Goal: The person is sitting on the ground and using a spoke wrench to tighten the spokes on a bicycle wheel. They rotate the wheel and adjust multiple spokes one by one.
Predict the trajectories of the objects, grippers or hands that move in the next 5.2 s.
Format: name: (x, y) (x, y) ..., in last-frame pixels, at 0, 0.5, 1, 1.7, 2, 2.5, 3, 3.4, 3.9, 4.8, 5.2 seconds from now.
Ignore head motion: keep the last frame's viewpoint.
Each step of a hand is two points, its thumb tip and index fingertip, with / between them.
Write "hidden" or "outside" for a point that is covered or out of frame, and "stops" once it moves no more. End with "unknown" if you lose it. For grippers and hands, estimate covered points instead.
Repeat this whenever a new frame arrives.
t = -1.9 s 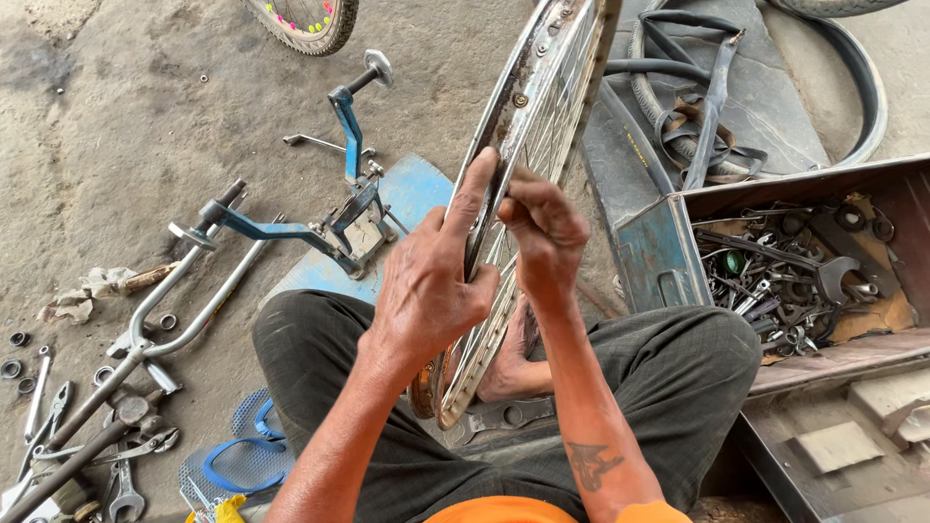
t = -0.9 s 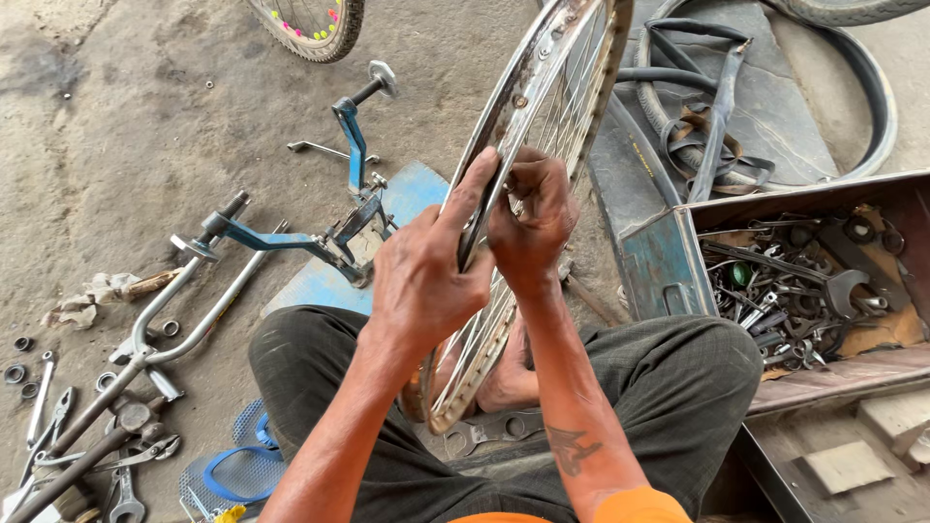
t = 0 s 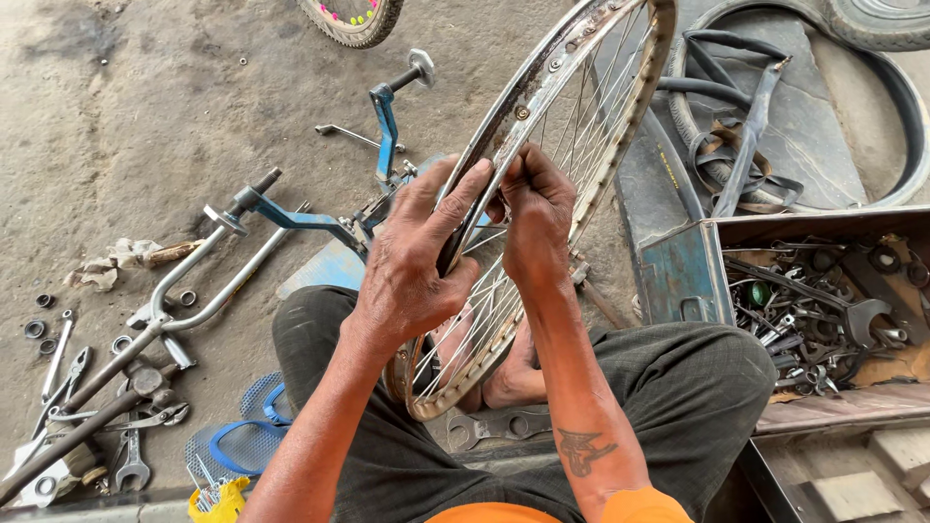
small metal spoke wrench: (500, 189) (495, 206) (499, 200) (504, 191) (497, 194) (487, 198) (499, 190) (511, 192) (502, 190) (488, 185) (502, 159)
left hand: (458, 261)/(482, 163) (453, 269)/(470, 166) (476, 273)/(492, 174) (457, 276)/(474, 171) (459, 279)/(472, 170) (450, 269)/(466, 162) (450, 260)/(471, 159) (454, 257)/(478, 161) (448, 265)/(471, 166) (440, 249)/(458, 155) (442, 262)/(441, 178)
right hand: (509, 161)/(494, 174) (471, 222)/(495, 164) (505, 203)/(508, 176) (485, 195)/(476, 174) (489, 168)/(468, 142) (478, 197)/(474, 179) (498, 190)/(491, 182) (494, 165)/(506, 160) (476, 176)/(453, 149) (471, 175)/(485, 167) (511, 152)/(509, 139)

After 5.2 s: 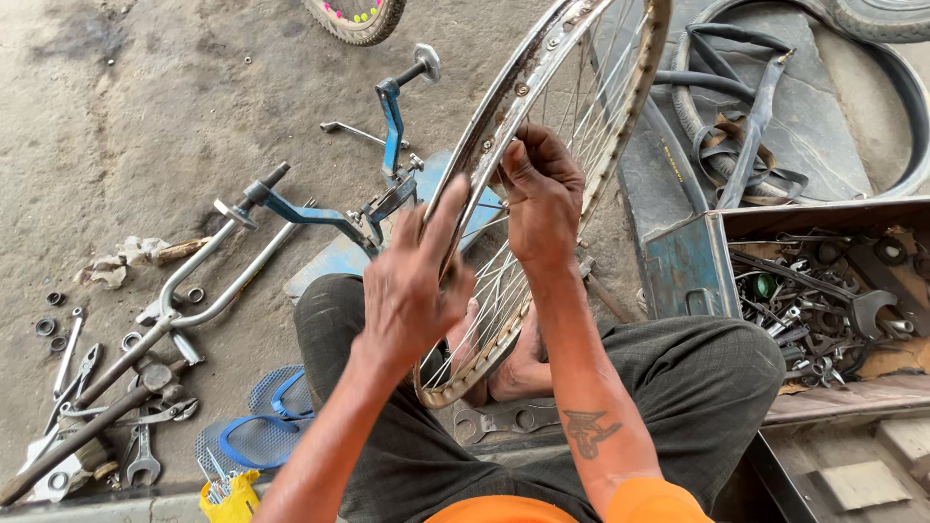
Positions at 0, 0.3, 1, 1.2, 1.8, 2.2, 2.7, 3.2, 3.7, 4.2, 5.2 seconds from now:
bare metal spoked bicycle wheel: (535, 182) (546, 183) (532, 186) (534, 183) (531, 185) (530, 184) (543, 186) (532, 184) (535, 195) (540, 208) (570, 222)
small metal spoke wrench: (509, 153) (517, 210) (506, 150) (505, 150) (485, 185) (478, 176) (496, 171) (475, 181) (505, 200) (531, 203) (582, 208)
left hand: (450, 255)/(450, 171) (455, 283)/(466, 201) (465, 222)/(482, 125) (462, 216)/(482, 123) (445, 257)/(447, 163) (441, 246)/(447, 158) (448, 243)/(458, 153) (437, 255)/(448, 167) (455, 244)/(468, 171) (475, 255)/(485, 172) (507, 311)/(518, 231)
right hand: (517, 145)/(515, 133) (507, 234)/(516, 222) (518, 152)/(513, 143) (496, 162)/(502, 153) (477, 204)/(486, 197) (490, 188)/(484, 166) (458, 168)/(470, 153) (483, 172)/(450, 141) (493, 181)/(497, 175) (515, 206)/(508, 138) (573, 213)/(586, 158)

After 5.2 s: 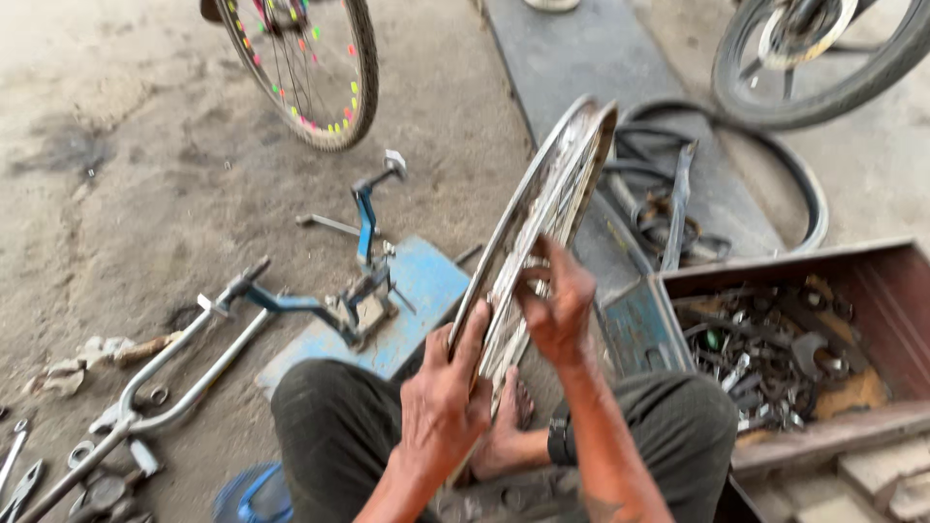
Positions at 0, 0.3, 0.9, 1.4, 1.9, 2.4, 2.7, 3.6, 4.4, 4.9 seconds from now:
bare metal spoked bicycle wheel: (520, 288) (514, 274) (513, 273) (508, 273) (510, 270) (510, 276) (510, 284) (510, 278) (519, 289) (534, 283)
small metal spoke wrench: (532, 276) (527, 264) (510, 247) (501, 250) (505, 257) (509, 264) (509, 262) (511, 258) hidden hidden
left hand: (474, 372)/(476, 297) (477, 333)/(473, 248) (481, 318)/(483, 227) (467, 318)/(471, 227) (479, 319)/(481, 233) (479, 327)/(480, 240) (489, 326)/(492, 240) (483, 312)/(487, 230) (500, 312)/(502, 230) (512, 317)/(516, 228)
right hand: (524, 281)/(530, 235) (527, 270)/(525, 237) (525, 238)/(504, 235) (507, 246)/(496, 235) (487, 250)/(475, 227) (504, 267)/(505, 256) (491, 258)/(495, 228) (505, 265)/(509, 212) (510, 260)/(507, 231) (538, 256)/(525, 225)

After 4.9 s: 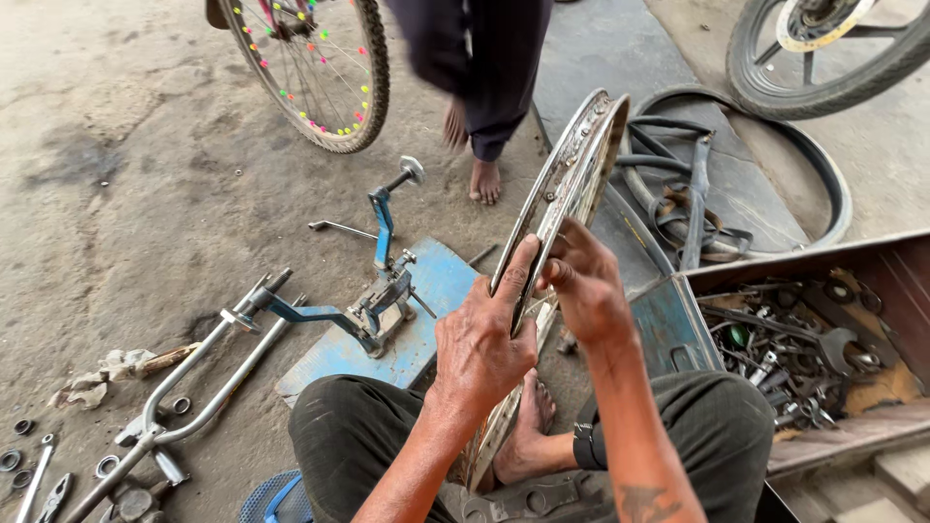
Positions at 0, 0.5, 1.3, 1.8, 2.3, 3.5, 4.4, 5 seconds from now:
bare metal spoked bicycle wheel: (542, 291) (548, 280) (550, 260) stops
left hand: (520, 325)/(523, 235) (518, 318)/(530, 236) (518, 334)/(475, 237) (504, 306)/(467, 221) (512, 317)/(492, 232) (492, 319)/(504, 252) (497, 289)/(506, 225) (484, 306)/(496, 244)
right hand: (547, 263)/(531, 231) (533, 249)/(543, 246) (567, 256)/(535, 243) (530, 247)/(542, 230) (525, 276)/(546, 254) (528, 272)/(527, 260) (505, 242)/(523, 222) (524, 248)/(505, 226)

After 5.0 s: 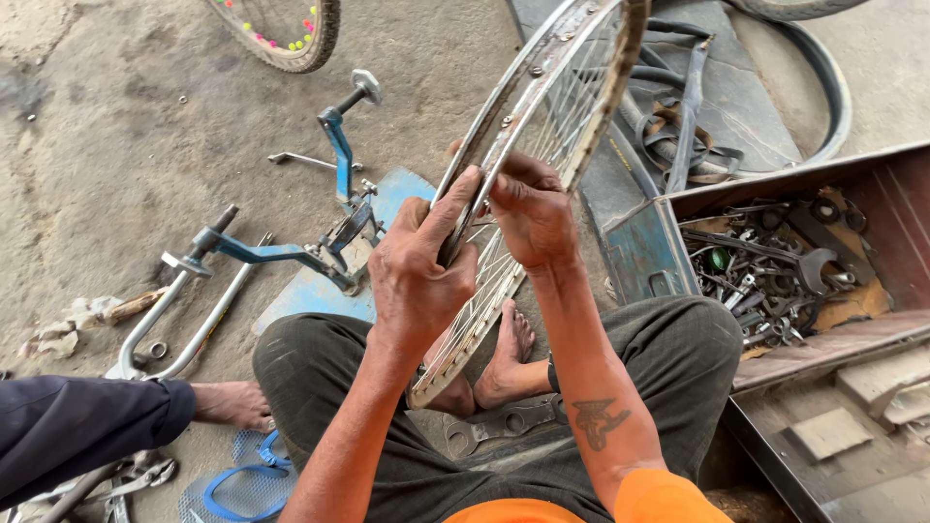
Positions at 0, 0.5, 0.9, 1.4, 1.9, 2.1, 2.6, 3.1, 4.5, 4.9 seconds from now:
bare metal spoked bicycle wheel: (523, 186) (521, 190) (531, 192) (523, 188) (501, 185) (498, 181) (512, 182) (510, 179) (527, 169) (532, 161)
small metal spoke wrench: (513, 182) (519, 179) (524, 176) (503, 192) (490, 187) (485, 185) (486, 186) (481, 183) hidden hidden
left hand: (460, 242)/(469, 170) (457, 276)/(448, 178) (459, 293)/(460, 211) (465, 259)/(472, 171) (456, 257)/(438, 183) (454, 251)/(421, 166) (452, 247)/(455, 166) (448, 242)/(452, 162) (492, 264)/(424, 177) (499, 273)/(430, 184)
right hand: (503, 174)/(481, 149) (493, 167)/(482, 162) (526, 176)/(529, 161) (491, 210)/(504, 202) (500, 180)/(490, 167) (502, 199)/(502, 184) (478, 204)/(488, 172) (484, 185)/(467, 155) (506, 203)/(507, 175) (492, 196)/(520, 147)

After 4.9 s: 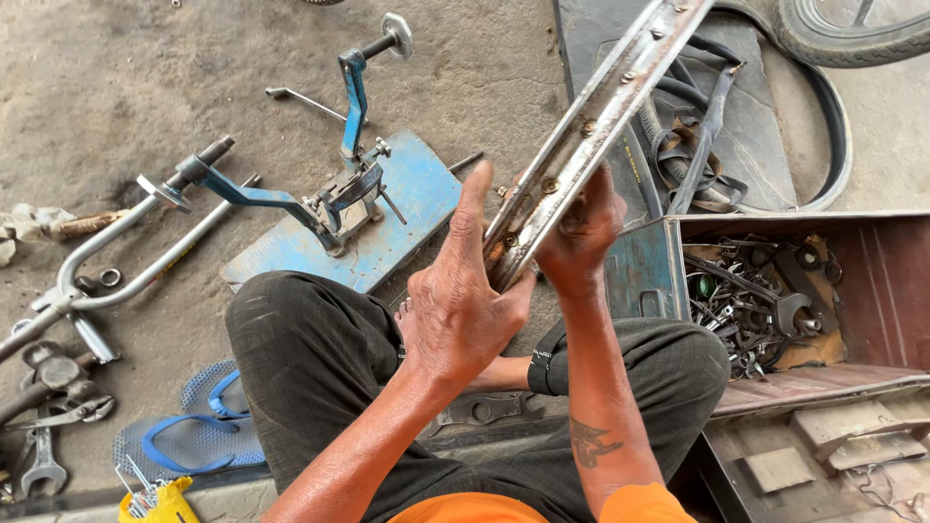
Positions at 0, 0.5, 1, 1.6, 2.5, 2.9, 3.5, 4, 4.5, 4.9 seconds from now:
bare metal spoked bicycle wheel: (581, 160) (596, 169) (596, 170) (586, 177) (573, 197) (564, 191) (558, 193) (564, 191) (558, 198) (554, 194)
small metal spoke wrench: hidden hidden hidden hidden (582, 173) (513, 165) (527, 161) (527, 164) (528, 169) (527, 160)
left hand: (520, 269)/(473, 163) (500, 295)/(465, 211) (502, 306)/(465, 221) (492, 329)/(500, 265) (486, 244)/(532, 139) (472, 227)/(521, 128) (471, 235)/(513, 136) (479, 226)/(527, 128) (473, 226)/(517, 130) (477, 221)/(511, 128)
right hand: (526, 187)/(567, 142) (574, 242)/(552, 211) (542, 265)/(546, 221) (564, 210)/(564, 183) (569, 192)/(571, 196) (507, 177)/(516, 165) (526, 176)/(530, 155) (537, 173)/(527, 138) (520, 136)/(534, 123) (491, 155)/(488, 117)

